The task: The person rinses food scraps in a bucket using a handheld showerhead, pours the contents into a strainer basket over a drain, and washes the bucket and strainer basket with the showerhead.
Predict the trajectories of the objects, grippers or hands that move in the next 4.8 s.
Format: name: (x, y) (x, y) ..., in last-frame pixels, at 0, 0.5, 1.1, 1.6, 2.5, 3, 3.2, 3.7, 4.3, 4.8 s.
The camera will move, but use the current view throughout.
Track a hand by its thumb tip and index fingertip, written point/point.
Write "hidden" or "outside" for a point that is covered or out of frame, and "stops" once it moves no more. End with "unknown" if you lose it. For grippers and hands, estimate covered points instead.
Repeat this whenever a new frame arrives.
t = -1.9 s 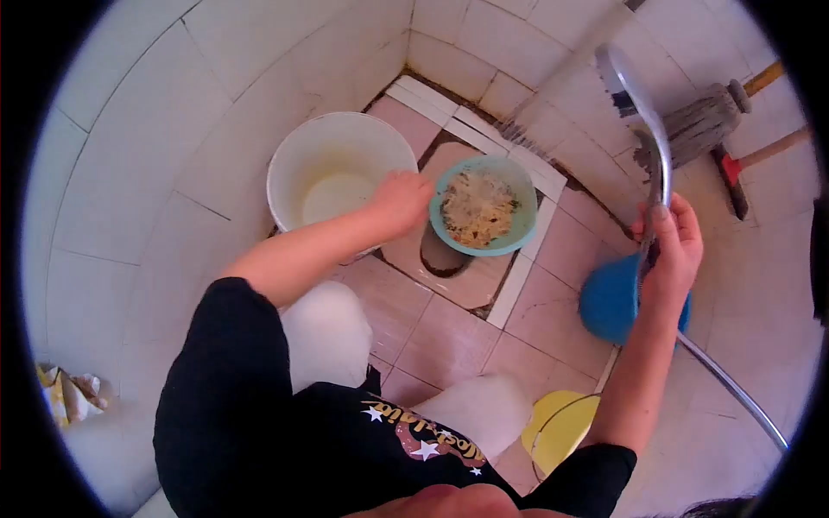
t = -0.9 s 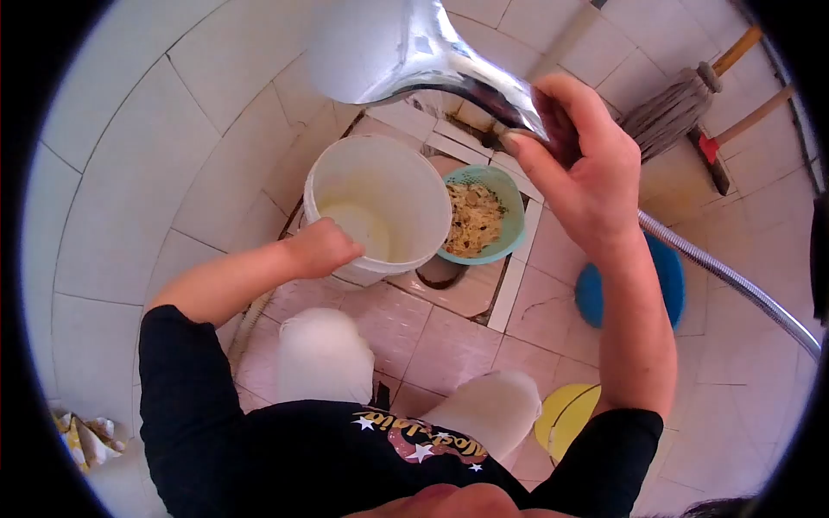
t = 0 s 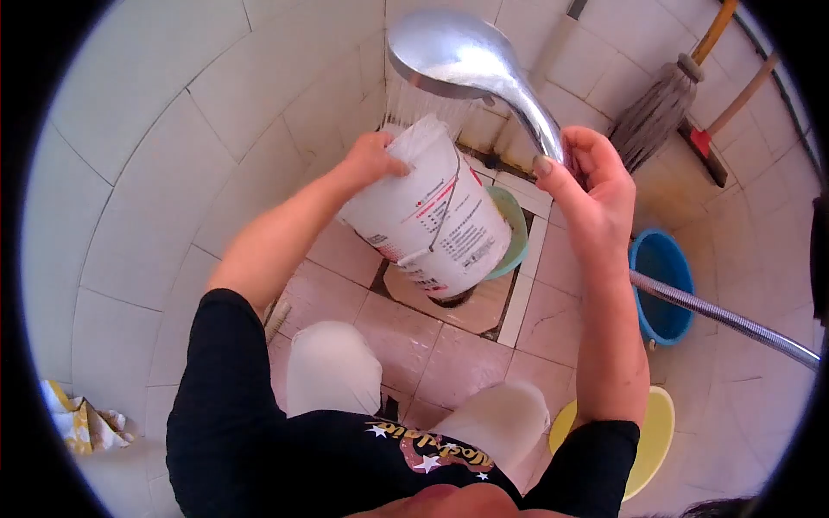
white plastic bucket: (427, 214) (461, 172) (445, 166) (376, 205) (418, 210) (422, 223) (417, 219) (430, 226) (438, 239) (435, 238)
chrome handheld showerhead: (486, 71) (599, 57) (595, 66) (600, 107) (640, 138) (624, 108) (634, 102) (610, 67) (623, 89) (617, 97)
left hand: (402, 170)/(399, 157) (418, 172)/(412, 151) (393, 180)/(397, 161) (318, 197)/(322, 198) (450, 237)/(446, 226) (375, 202)/(382, 186) (364, 198)/(375, 182) (427, 180)/(421, 156) (446, 194)/(440, 170) (445, 197)/(446, 174)
right hand: (543, 161)/(557, 143) (629, 129)/(630, 125) (623, 119)/(623, 118) (626, 159)/(625, 156) (655, 196)/(649, 193) (646, 176)/(644, 168) (654, 168)/(653, 159) (640, 143)/(645, 129) (649, 164)/(652, 154) (643, 166)/(646, 157)

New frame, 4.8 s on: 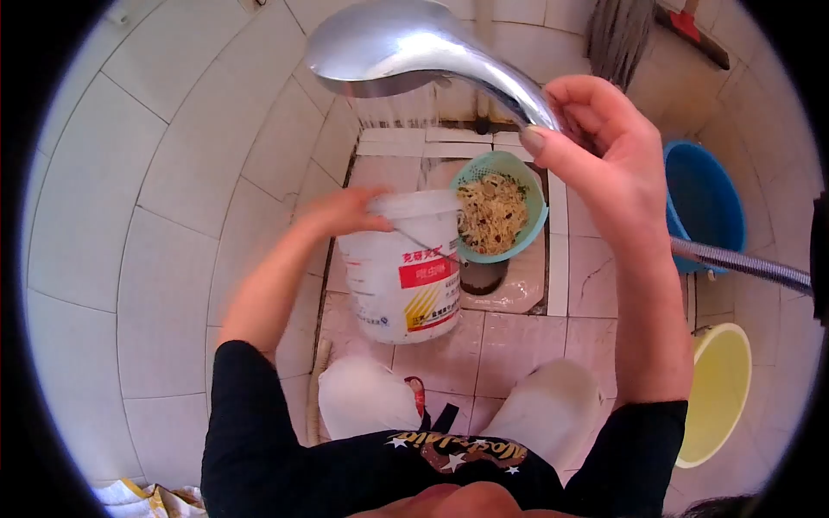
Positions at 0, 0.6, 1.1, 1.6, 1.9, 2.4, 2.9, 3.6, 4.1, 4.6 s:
white plastic bucket: (403, 265) (375, 264) (395, 265) (395, 267) (396, 269) (406, 258) (413, 238) (427, 237) (437, 227) (475, 217)
chrome handheld showerhead: (433, 56) (524, 73) (511, 69) (508, 69) (418, 78) (526, 76) (626, 73) (494, 15) (548, 28) (575, 36)
left hand: (387, 229)/(386, 200) (310, 251)/(317, 214) (347, 246)/(334, 225) (329, 256)/(321, 230) (331, 255)/(326, 229) (322, 254)/(323, 233) (387, 188)/(362, 172) (359, 231)/(355, 208) (343, 216)/(348, 199) (450, 171)/(433, 155)
right hand: (529, 136)/(544, 106) (597, 167)/(600, 142) (590, 181)/(595, 149) (594, 187)/(599, 152) (543, 189)/(548, 138) (594, 160)/(602, 124) (683, 190)/(685, 163) (560, 69)/(564, 59) (606, 82)/(607, 71) (625, 93)/(626, 81)

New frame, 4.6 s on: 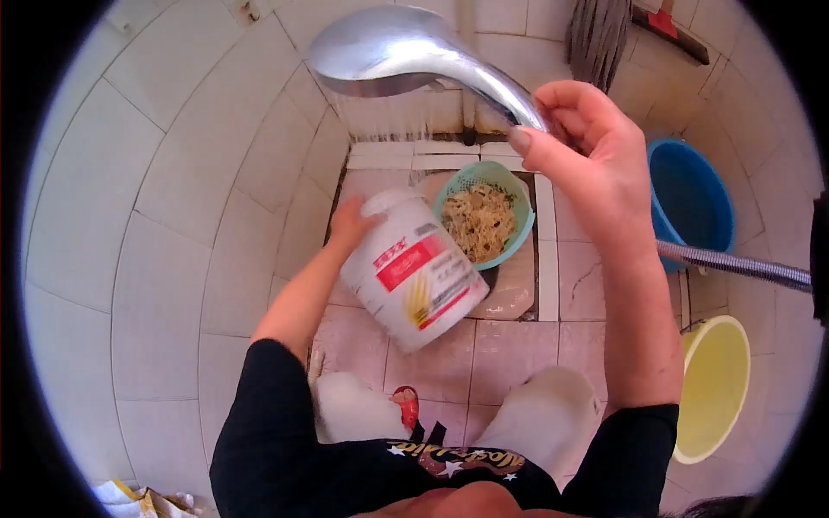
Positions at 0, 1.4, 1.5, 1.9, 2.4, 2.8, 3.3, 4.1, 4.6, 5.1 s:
white plastic bucket: (409, 269) (404, 275) (404, 279) (403, 282) (407, 266) (385, 263) (364, 253) (340, 266) stops
chrome handheld showerhead: (430, 58) (351, 33) (351, 33) (307, 72) (386, 40) (495, 58) (764, 349) (708, 396) (713, 384) (713, 384)
left hand: (381, 220)/(367, 202) (345, 259)/(339, 237) (342, 266)/(337, 244) (339, 273)/(335, 252) (336, 277)/(332, 261) (329, 282)/(329, 265) (309, 264)/(310, 238) (313, 332)/(313, 327) (340, 313)/(341, 287) (451, 347)/(450, 354)
right hand: (517, 134)/(531, 110) (479, 111)/(494, 75) (478, 111)/(492, 69) (420, 140)/(441, 91) (472, 91)/(485, 64) (560, 128)/(583, 109) (750, 390)/(755, 395) (719, 375)/(724, 370) (554, 385)/(549, 357) (573, 425)/(561, 403)

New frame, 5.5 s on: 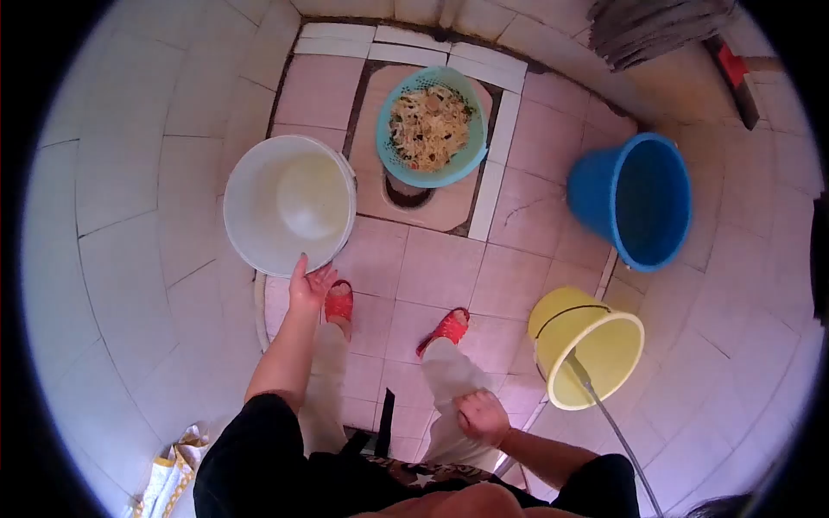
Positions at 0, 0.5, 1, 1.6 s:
white plastic bucket: (290, 206) (333, 209) (330, 160) (309, 105)
left hand: (305, 257)/(316, 260) (279, 211)/(273, 213) (407, 149)/(368, 139) (404, 104)/(360, 89)
right hand: (462, 414)/(457, 404) (462, 431)/(459, 423) (449, 443)/(448, 438) (444, 438)/(446, 432)

